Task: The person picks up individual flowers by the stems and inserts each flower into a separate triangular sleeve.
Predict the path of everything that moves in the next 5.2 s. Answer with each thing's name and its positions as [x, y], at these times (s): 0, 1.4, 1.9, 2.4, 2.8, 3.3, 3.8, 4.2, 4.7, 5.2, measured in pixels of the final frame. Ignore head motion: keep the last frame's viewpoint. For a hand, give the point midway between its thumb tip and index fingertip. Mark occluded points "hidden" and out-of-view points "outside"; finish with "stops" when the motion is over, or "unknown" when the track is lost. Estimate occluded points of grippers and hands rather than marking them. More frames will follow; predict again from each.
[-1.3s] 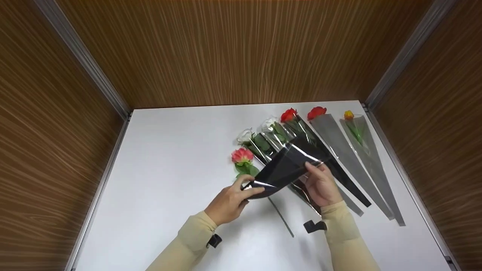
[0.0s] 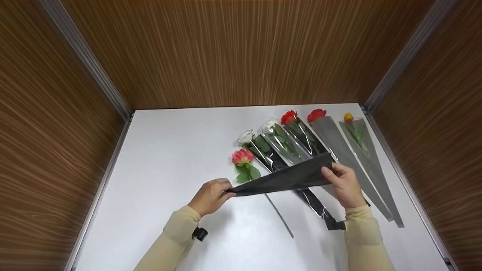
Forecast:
black triangular flower sleeve: [271, 183] [269, 179] [269, 178] [266, 180] [259, 180] [256, 180] [258, 182] [257, 184] [256, 182] [250, 176]
left hand: [238, 193] [239, 183] [239, 184] [256, 179] [261, 179] [256, 179] [255, 181] [256, 183] [254, 181] [248, 175]
right hand: [324, 166] [328, 165] [329, 165] [321, 165] [313, 167] [314, 161] [316, 162] [313, 162] [315, 158] [286, 177]

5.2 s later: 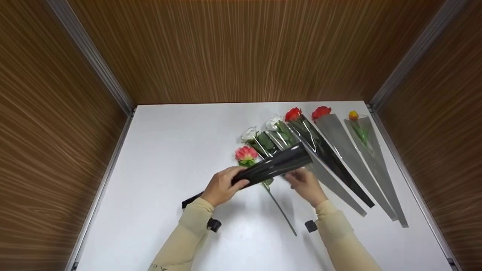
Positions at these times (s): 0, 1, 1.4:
right hand: [291, 175] [274, 188] [275, 189]

